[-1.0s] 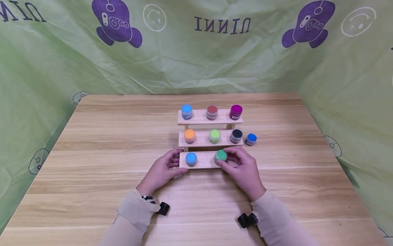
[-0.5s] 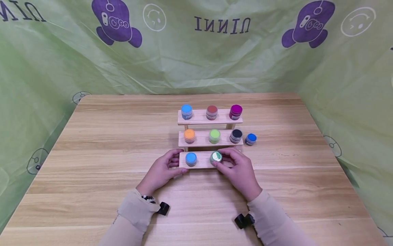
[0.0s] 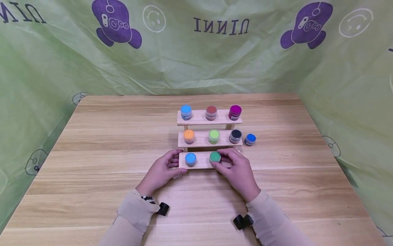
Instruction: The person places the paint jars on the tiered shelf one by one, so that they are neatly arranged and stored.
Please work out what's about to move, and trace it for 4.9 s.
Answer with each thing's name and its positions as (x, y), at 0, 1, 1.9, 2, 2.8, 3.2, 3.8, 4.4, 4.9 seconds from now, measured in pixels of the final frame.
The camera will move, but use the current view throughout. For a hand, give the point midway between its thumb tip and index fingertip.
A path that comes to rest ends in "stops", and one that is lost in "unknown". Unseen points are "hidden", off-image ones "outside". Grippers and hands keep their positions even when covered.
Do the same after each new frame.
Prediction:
right hand: (214, 159) (219, 157) (233, 153) (235, 152) (248, 146) (252, 144) (254, 142) (256, 137) (251, 135)

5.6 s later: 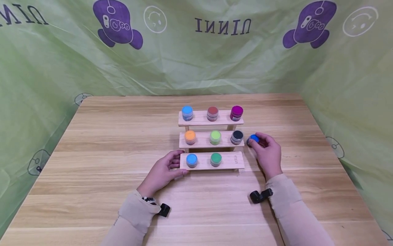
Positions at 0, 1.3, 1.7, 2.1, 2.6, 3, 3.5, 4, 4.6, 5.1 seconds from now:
dark blue paint jar: (253, 141) (258, 139) (257, 140) (255, 143) (253, 147) (250, 151) (246, 154) (242, 156) (239, 157) (239, 158)
right hand: (254, 136) (259, 135) (258, 137) (256, 140) (254, 143) (251, 148) (247, 152) (243, 154) (240, 156) (239, 156)

